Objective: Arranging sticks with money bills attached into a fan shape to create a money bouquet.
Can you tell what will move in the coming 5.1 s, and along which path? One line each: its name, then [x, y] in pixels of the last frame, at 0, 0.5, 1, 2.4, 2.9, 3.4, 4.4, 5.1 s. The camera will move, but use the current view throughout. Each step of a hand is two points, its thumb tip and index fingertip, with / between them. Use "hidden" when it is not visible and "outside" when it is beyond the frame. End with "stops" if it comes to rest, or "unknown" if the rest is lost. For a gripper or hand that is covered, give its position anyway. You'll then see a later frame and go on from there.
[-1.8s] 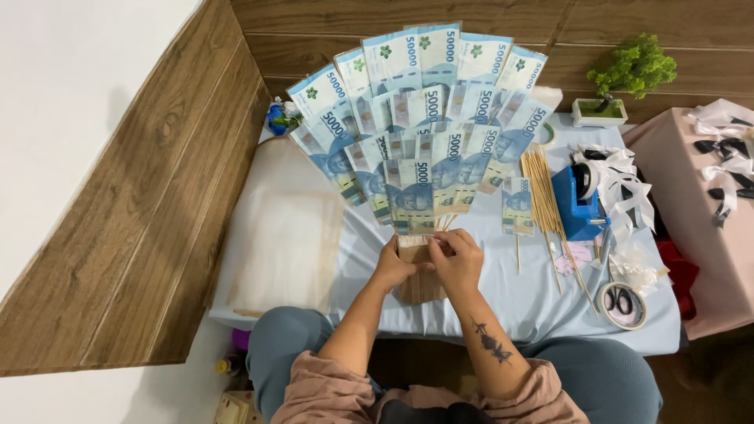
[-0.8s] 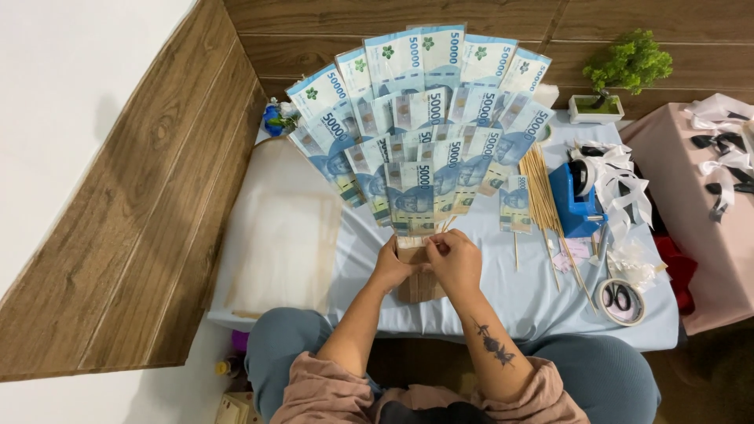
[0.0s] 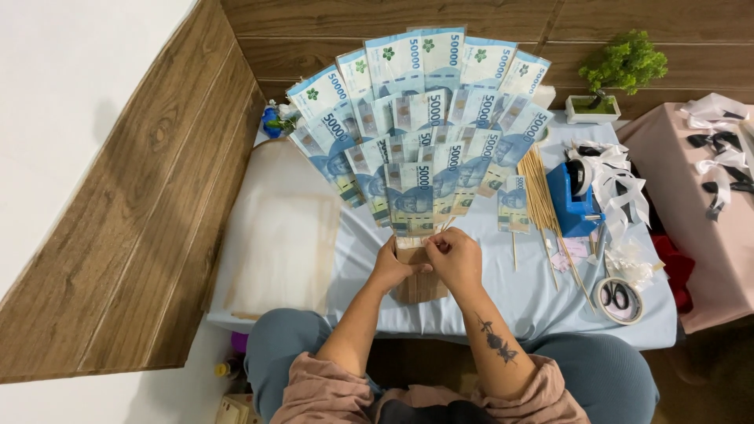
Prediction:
blue banknote on a stick: [512, 206] [512, 206] [514, 204] [506, 168] [491, 158] [470, 171] [465, 176] [459, 188]
right hand: [427, 246]/[430, 247] [426, 246]/[430, 244] [518, 248]/[525, 242] [447, 228]/[453, 229] [445, 224]/[450, 226] [441, 235]/[442, 233] stops

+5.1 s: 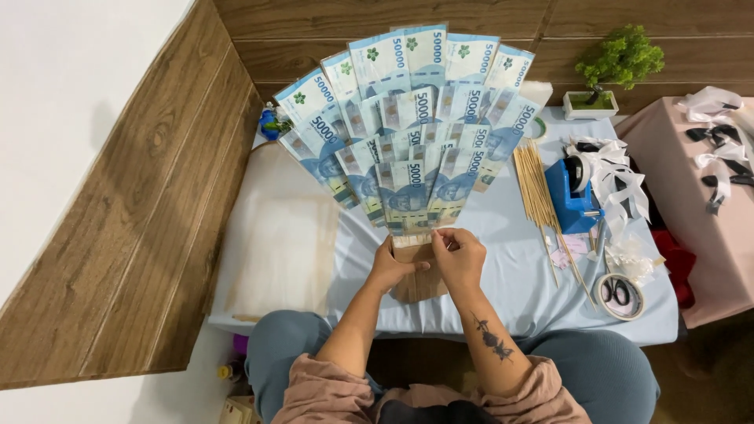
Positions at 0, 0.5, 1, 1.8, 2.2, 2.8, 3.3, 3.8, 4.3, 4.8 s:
money bouquet with cardboard base: [410, 160] [412, 161] [412, 160] [410, 157] [423, 159] [415, 162] [424, 168] stops
blue banknote on a stick: [455, 187] [452, 194] [451, 194] [444, 202] [458, 197] [448, 207] [457, 214] [449, 209] [455, 214] [454, 214]
left hand: [428, 268]/[409, 239] [428, 269]/[409, 240] [430, 267]/[410, 240] [419, 252]/[394, 228] [426, 243]/[393, 207] [411, 243]/[394, 235] [428, 264]/[398, 231] [428, 258]/[396, 227] [439, 257]/[402, 243] [432, 259]/[403, 237]
right hand: [437, 237]/[439, 238] [434, 243]/[436, 248] [434, 243]/[436, 246] [420, 268]/[432, 234] [427, 272]/[442, 224] [436, 241]/[438, 239] [437, 248]/[442, 240] [438, 249]/[447, 246] [437, 247]/[440, 242] [433, 246]/[437, 245]

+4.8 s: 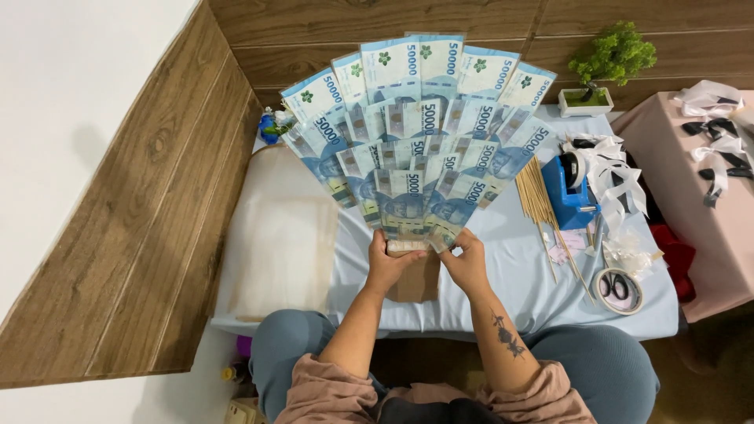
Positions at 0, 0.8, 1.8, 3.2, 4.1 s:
blue banknote on a stick: [474, 177] [519, 180] [513, 173] [483, 175] [473, 177]
right hand: [431, 243]/[435, 243] [456, 236]/[455, 236] [453, 238]/[452, 235] [448, 238]/[447, 248] [438, 240]/[446, 252]

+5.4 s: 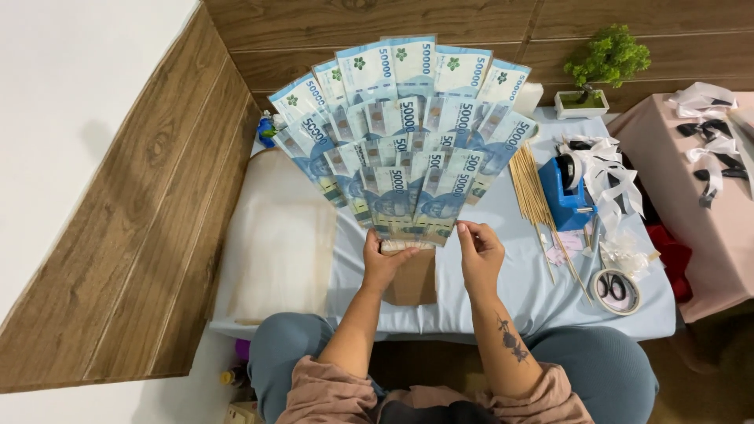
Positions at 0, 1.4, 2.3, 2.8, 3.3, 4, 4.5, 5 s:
blue banknote on a stick: [439, 206] [441, 212] [449, 201] [451, 205] [455, 202] [452, 199] stops
blue banknote on a stick: [391, 203] [405, 206] [402, 202] [403, 206] [407, 193] [391, 187] [394, 187] [397, 196]
left hand: [425, 252]/[393, 236] [431, 253]/[402, 242] [427, 244]/[389, 245] [397, 226]/[386, 247] [411, 246]/[399, 239] [423, 253]/[398, 234] [413, 244]/[397, 241] [407, 237]/[392, 246]
right hand: [460, 225]/[457, 223] [444, 169]/[451, 153] [411, 243]/[417, 244] [407, 248]/[408, 247] [407, 240]/[409, 242] [401, 232]/[402, 233] [405, 239]/[405, 241] [403, 243]/[407, 241]

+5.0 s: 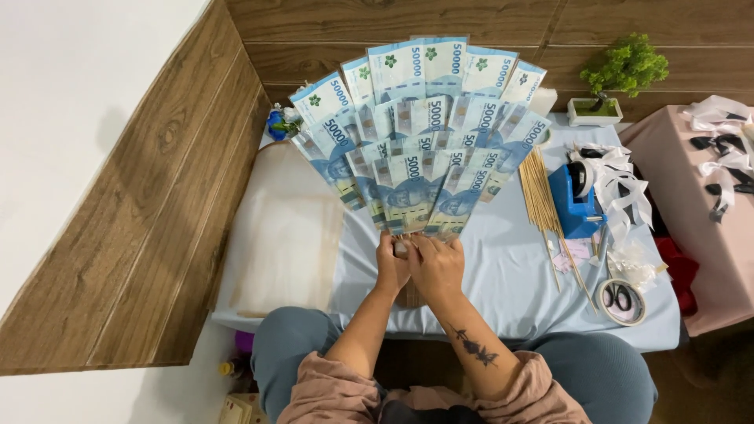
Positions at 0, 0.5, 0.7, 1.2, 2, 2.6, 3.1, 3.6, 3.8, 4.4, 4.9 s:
blue banknote on a stick: [456, 201] [455, 202] [454, 203] [444, 201] [447, 207] [451, 211] [452, 212] [455, 214] [450, 212] [455, 216] [456, 217]
blue banknote on a stick: [405, 194] [401, 201] [401, 201] [394, 200] [394, 202] [398, 204] [399, 207] stops
blue banknote on a stick: hidden hidden hidden hidden hidden hidden hidden hidden hidden [491, 174] [522, 172]
left hand: [414, 235]/[398, 244] [416, 246]/[403, 237] [416, 247]/[402, 235] [408, 232]/[377, 225] [422, 246]/[399, 230] [428, 245]/[401, 238] [430, 245]/[401, 243] [433, 245]/[399, 249] [431, 247]/[400, 245] [436, 246]/[399, 251] [431, 251]/[403, 244]
right hand: [410, 241]/[413, 239] [413, 247]/[412, 247] [414, 247]/[412, 250] [410, 247]/[412, 246] [438, 245]/[443, 239] [435, 243]/[439, 239] [434, 244]/[437, 248] [441, 241]/[441, 248] [439, 240]/[440, 246] [451, 237]/[448, 242] [462, 238]/[459, 238]

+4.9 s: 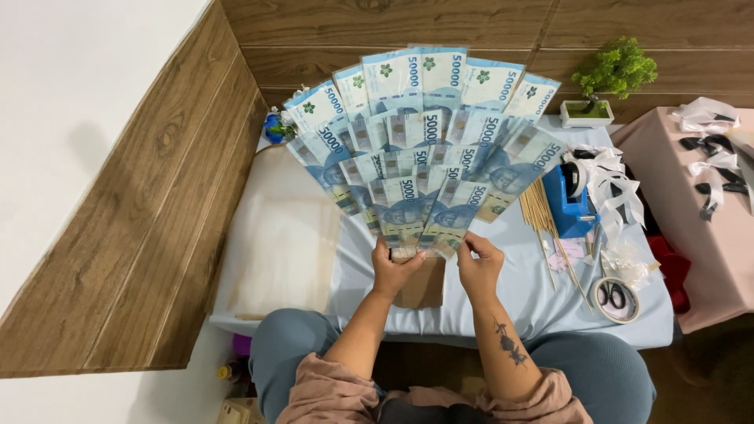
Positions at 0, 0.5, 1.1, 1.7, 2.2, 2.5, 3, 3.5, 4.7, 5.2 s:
blue banknote on a stick: [518, 172] [526, 176] [499, 169] [486, 177] [486, 176] [482, 183] [479, 187] hidden hidden hidden
left hand: [429, 252]/[401, 244] [432, 249]/[398, 251] [434, 249]/[397, 252] [430, 253]/[401, 248] [427, 254]/[403, 242] [426, 254]/[402, 243] [425, 252]/[401, 239] [429, 254]/[403, 246] [436, 244]/[401, 251] [424, 237]/[400, 243]
right hand: [460, 239]/[457, 239] [462, 238]/[459, 235] [456, 240]/[453, 244] [449, 248]/[449, 254] [451, 243]/[453, 257] [446, 249]/[451, 261] [452, 259]/[453, 268] [456, 250]/[456, 254] [484, 174]/[503, 168] [488, 213]/[489, 221]

